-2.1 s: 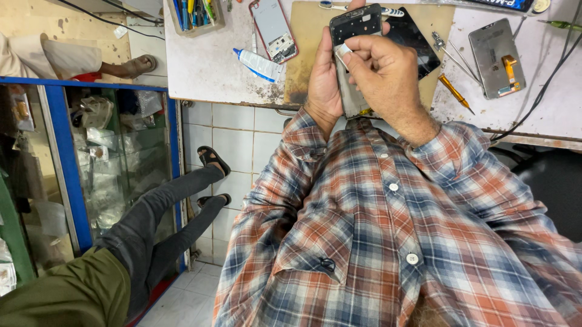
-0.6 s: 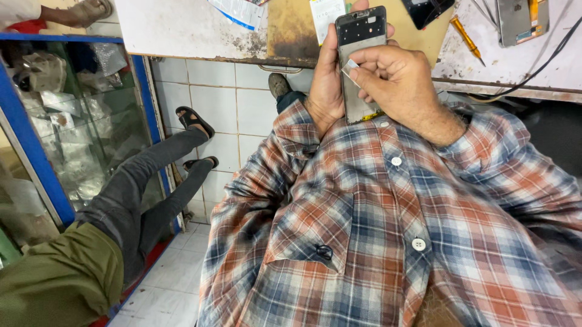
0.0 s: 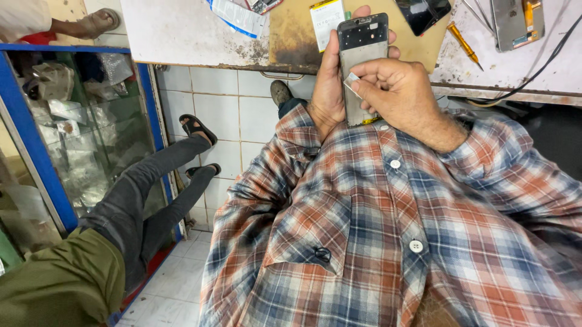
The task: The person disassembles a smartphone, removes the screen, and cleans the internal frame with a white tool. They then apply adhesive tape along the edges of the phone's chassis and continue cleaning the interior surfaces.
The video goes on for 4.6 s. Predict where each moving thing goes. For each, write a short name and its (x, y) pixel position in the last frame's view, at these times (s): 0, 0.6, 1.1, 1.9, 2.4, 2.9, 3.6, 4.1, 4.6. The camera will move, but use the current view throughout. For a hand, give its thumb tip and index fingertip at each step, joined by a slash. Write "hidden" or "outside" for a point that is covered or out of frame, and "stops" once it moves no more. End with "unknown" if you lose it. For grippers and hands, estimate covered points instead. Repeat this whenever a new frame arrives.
gray and black phone chassis: (365, 68) (368, 70) (359, 61) (351, 38) (354, 41) (355, 42) (361, 53) (368, 60) (361, 70)
small silver razor blade: (353, 83) (356, 80) outside (341, 57) (340, 56) (341, 56) (343, 83) (362, 59) (384, 26)
left hand: (328, 33)/(367, 10) (332, 31)/(371, 11) (321, 19)/outside outside outside (313, 1)/outside (324, 15)/(372, 2) (334, 26)/(373, 10) (354, 50)/(361, 50)
right hand: (355, 85)/(353, 73) (358, 82)/(357, 70) (403, 16)/outside (346, 60)/(344, 44) (344, 58)/(345, 45) (345, 60)/(345, 46) (347, 81)/(346, 70) (368, 63)/(368, 49) (386, 30)/(388, 19)

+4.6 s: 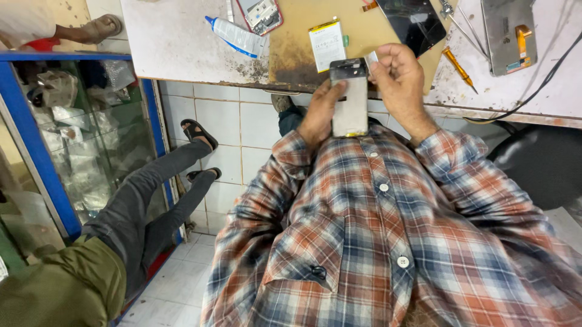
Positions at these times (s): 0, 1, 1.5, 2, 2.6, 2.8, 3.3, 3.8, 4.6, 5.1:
gray and black phone chassis: (350, 98) (359, 132) (346, 106) (352, 105) (351, 102) (354, 100) stops
small silver razor blade: (371, 61) (358, 64) (348, 67) (338, 72) (339, 65) (341, 65) (341, 66) (345, 64) stops
left hand: (344, 80)/(350, 79) (293, 91)/(355, 61) (304, 72)/(345, 46) (314, 71)/(348, 55) (316, 64)/(351, 43) (319, 61)/(354, 39) (323, 59)/(357, 38) (325, 60)/(361, 42) (331, 62)/(363, 46) (333, 62)/(365, 47)
right hand: (372, 64)/(375, 54) (392, 90)/(393, 81) (351, 76)/(351, 50) (344, 76)/(342, 62) (347, 70)/(346, 58) (348, 68)/(346, 56) (347, 69)/(347, 59) (349, 68)/(349, 57) (352, 67)/(352, 56) (355, 68)/(353, 56)

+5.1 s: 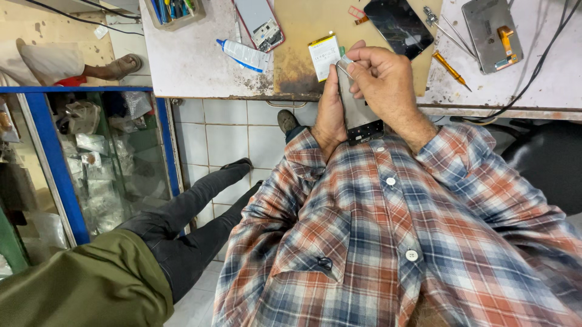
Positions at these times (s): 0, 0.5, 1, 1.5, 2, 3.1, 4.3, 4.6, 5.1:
gray and black phone chassis: (358, 98) (359, 99) (361, 98) (361, 98) (362, 102) (361, 104) (351, 98) (363, 106) (364, 110)
small silver razor blade: (346, 65) (347, 65) (350, 63) (352, 60) (353, 35) (339, 52) (442, 56) (357, 42) (350, 52)
left hand: (331, 65)/(361, 49) (332, 66)/(362, 55) (334, 66)/(362, 60) (334, 67)/(360, 66) (332, 65)/(374, 69) (335, 66)/(376, 73) (316, 62)/(355, 40) (341, 62)/(381, 68) (347, 67)/(388, 73)
right hand: (352, 67)/(349, 57) (353, 65)/(350, 58) (355, 64)/(352, 57) (357, 64)/(355, 55) (368, 52)/(357, 49) (355, 70)/(348, 61) (431, 76)/(432, 74) (368, 68)/(363, 55) (363, 69)/(359, 64)

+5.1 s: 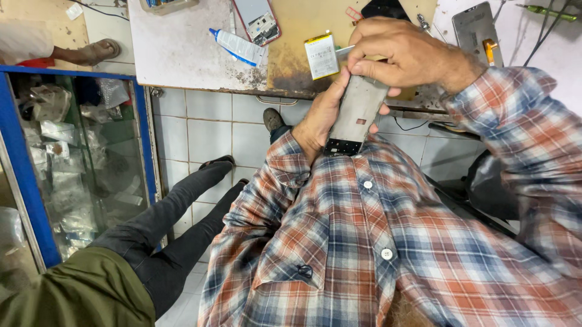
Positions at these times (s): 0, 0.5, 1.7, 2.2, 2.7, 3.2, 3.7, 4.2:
gray and black phone chassis: (356, 110) (349, 105) stops
small silver razor blade: (345, 51) (358, 56) (334, 65) (335, 65) (337, 64) (339, 62) (342, 61) (343, 63)
left hand: (340, 66)/(380, 75) (319, 63)/(361, 62) (318, 67)/(346, 57) (319, 65)/(348, 56) (322, 66)/(349, 58) (324, 65)/(352, 60) (326, 66)/(351, 64) (327, 67)/(352, 69)
right hand: (357, 69)/(353, 64) (365, 64)/(369, 40) (340, 65)/(339, 58) (340, 65)/(340, 58) (340, 66)/(341, 59) (344, 65)/(343, 56) stops

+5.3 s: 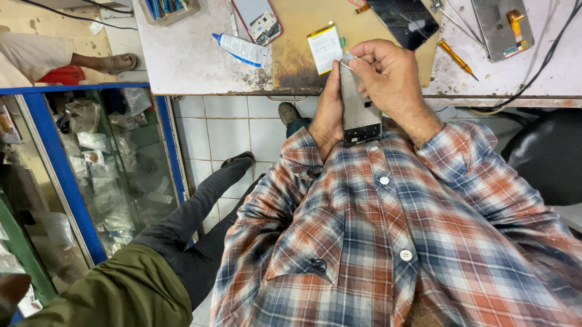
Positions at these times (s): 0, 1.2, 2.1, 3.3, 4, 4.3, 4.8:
left hand: (333, 65)/(362, 65) (334, 64)/(363, 67) (333, 65)/(361, 65) (330, 67)/(358, 62) (330, 66)/(357, 61) (331, 67)/(359, 61) (319, 66)/(358, 49)
right hand: (352, 63)/(352, 54) (352, 65)/(352, 58) (352, 67)/(352, 58) (349, 68)/(350, 59) (351, 66)/(350, 58) (350, 69)/(349, 62) (391, 58)/(390, 52)

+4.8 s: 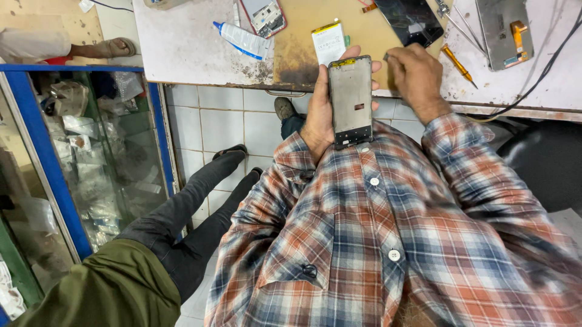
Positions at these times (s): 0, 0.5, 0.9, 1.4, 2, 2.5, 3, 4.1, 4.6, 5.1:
gray and black phone chassis: (351, 102) (356, 104) (355, 110) (357, 111) (360, 111) stops
left hand: (318, 63)/(358, 48) (323, 59)/(373, 66) (331, 59)/(380, 67) (339, 66)/(375, 76) (334, 59)/(383, 69) (337, 60)/(380, 72) (336, 59)/(383, 66) stops
right hand: (390, 58)/(389, 52) (350, 74)/(342, 61) (353, 79)/(345, 70) (350, 73)/(350, 71) (358, 83)/(353, 76) (352, 71)/(352, 67) (358, 82)/(349, 66) (366, 40)/(366, 44) (357, 46)/(360, 42) (363, 67)/(358, 57)

